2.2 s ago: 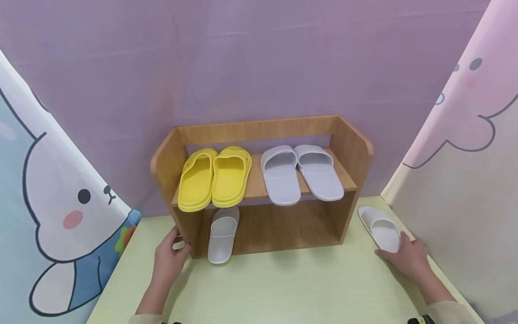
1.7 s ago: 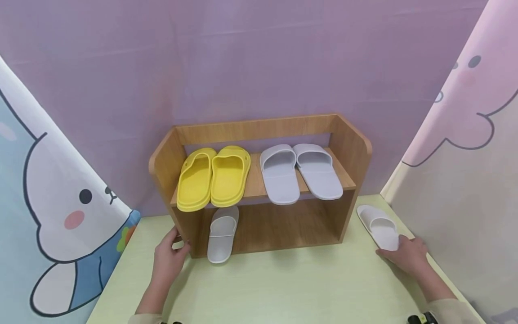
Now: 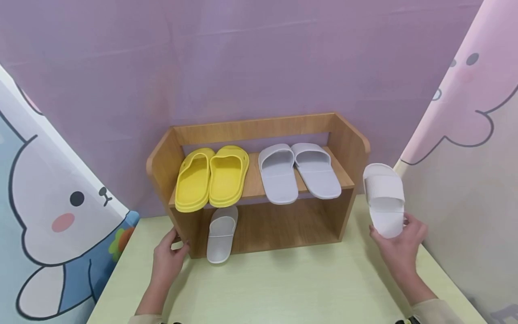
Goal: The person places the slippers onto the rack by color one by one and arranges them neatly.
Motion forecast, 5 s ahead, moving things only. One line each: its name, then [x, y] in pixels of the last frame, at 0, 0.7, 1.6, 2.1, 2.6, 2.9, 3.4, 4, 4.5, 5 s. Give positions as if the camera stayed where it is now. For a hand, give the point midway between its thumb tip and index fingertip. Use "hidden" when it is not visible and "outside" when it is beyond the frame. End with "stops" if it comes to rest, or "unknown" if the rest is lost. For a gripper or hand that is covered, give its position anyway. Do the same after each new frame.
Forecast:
white slipper: [384, 200] [393, 194] [371, 199] [353, 203] [331, 211] [319, 217] [302, 227] [288, 236] [277, 240] [271, 235]
right hand: [388, 223] [389, 219] [373, 223] [359, 226] [342, 232] [332, 236] [318, 246] [304, 251] [295, 256] [287, 251]

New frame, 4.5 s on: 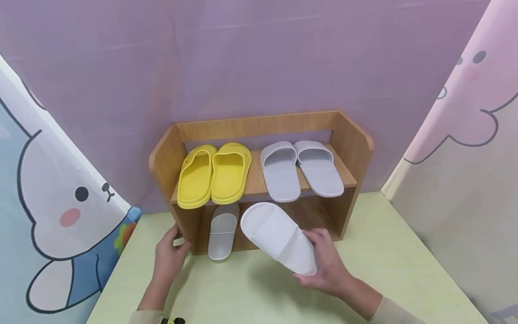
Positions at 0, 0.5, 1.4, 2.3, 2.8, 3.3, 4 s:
white slipper: [278, 238] [273, 233] [267, 224] [259, 219] [257, 219] [254, 221] [249, 226]
right hand: [297, 254] [289, 249] [278, 238] [265, 231] [263, 232] [261, 237] [253, 244]

